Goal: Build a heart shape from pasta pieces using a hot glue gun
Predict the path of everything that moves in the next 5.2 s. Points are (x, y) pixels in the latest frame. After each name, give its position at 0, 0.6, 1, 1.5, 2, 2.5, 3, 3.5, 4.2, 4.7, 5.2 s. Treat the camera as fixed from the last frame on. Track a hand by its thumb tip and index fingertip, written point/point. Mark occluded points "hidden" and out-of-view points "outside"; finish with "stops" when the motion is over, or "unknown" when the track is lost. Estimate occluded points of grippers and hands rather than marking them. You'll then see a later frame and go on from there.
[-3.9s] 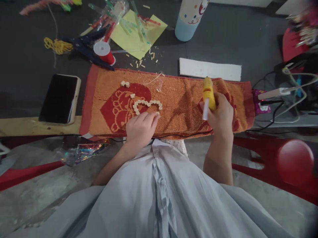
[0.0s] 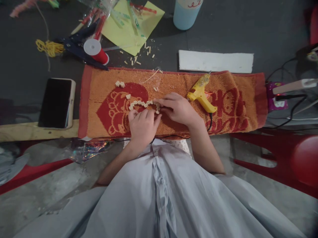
left hand: (159, 114)/(155, 115) (154, 104)/(161, 104) (156, 106)/(159, 110) (157, 106)/(158, 111) (156, 106)/(157, 111) (156, 106)/(158, 111) (156, 106)/(157, 111) (156, 107)/(159, 110) (122, 100)/(129, 99) (137, 127)/(141, 123) (145, 128)/(144, 122)
right hand: (163, 107)/(153, 102) (156, 116)/(161, 116) (156, 114)/(160, 116) (158, 113)/(159, 115) (158, 113)/(160, 114) (158, 114)/(159, 114) (158, 113)/(159, 114) (158, 114)/(159, 114) (164, 115)/(163, 117) (159, 118)/(161, 120) (158, 115)/(161, 118)

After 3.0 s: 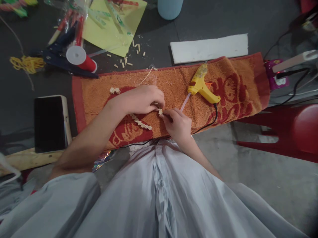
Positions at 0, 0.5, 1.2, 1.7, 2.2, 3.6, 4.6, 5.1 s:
left hand: (158, 107)/(160, 112) (158, 108)/(162, 111) (122, 108)/(128, 106) (142, 133)/(145, 127) (150, 132)/(148, 126) (129, 128)/(132, 122) (128, 121)/(131, 112) (127, 117)/(131, 105)
right hand: (161, 114)/(162, 114) (161, 115)/(162, 114) (168, 115)/(167, 117) (163, 118)/(165, 120) (161, 116)/(165, 118) (163, 118)/(163, 115) (165, 119)/(161, 107) (166, 116)/(159, 102)

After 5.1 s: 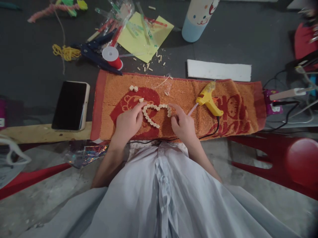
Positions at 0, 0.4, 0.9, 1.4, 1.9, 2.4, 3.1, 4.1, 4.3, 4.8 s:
left hand: (140, 112)/(145, 103) (140, 112)/(144, 105) (139, 113)/(143, 107) (139, 113)/(142, 107) (139, 113)/(143, 107) (139, 113)/(143, 107) (139, 113)/(143, 107) (139, 113)/(143, 107) (139, 114)/(143, 107) (138, 116)/(141, 110)

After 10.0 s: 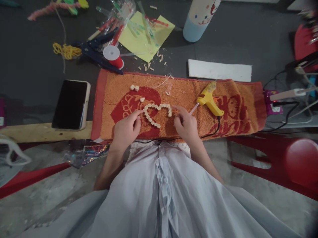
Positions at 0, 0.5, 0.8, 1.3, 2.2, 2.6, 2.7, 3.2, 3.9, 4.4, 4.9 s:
left hand: (139, 118)/(143, 111) (139, 118)/(142, 111) (139, 121)/(145, 114) (139, 121)/(144, 114) (140, 123)/(146, 117) (140, 123)/(146, 118) (140, 124)/(146, 118) (141, 125)/(147, 118) (142, 127)/(149, 121) stops
right hand: (177, 118)/(172, 108) (177, 118)/(172, 110) (177, 118)/(172, 110) (178, 121)/(172, 113) (178, 121)/(171, 115) (178, 123)/(171, 117) (178, 124)/(171, 117) (178, 123)/(171, 117) (177, 124)/(170, 118) (176, 120)/(169, 115) (146, 92)/(146, 92)

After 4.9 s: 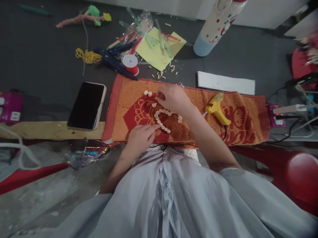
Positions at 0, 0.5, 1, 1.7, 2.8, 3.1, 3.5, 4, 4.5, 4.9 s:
small pale pasta piece: (150, 94) (150, 94) (171, 104) (187, 113) (189, 97) stops
small pale pasta piece: (154, 105) (154, 105) (154, 105) (154, 105) (165, 107) (176, 115) (180, 127) (180, 124) stops
left hand: (152, 131)/(160, 126) (152, 132)/(160, 126) (152, 131)/(160, 125) (144, 103)/(146, 95) (162, 109)/(166, 105) (175, 117)/(178, 112) (178, 128)/(181, 126) (175, 125)/(178, 124) (178, 126)/(176, 128) (180, 126)/(177, 128)
right hand: (158, 98)/(158, 98) (152, 95)/(149, 95) (168, 107)/(168, 103) (190, 115)/(185, 111) (181, 108)/(176, 104) (179, 117)/(176, 116) (181, 129)/(179, 129) (181, 126)/(180, 127) stops

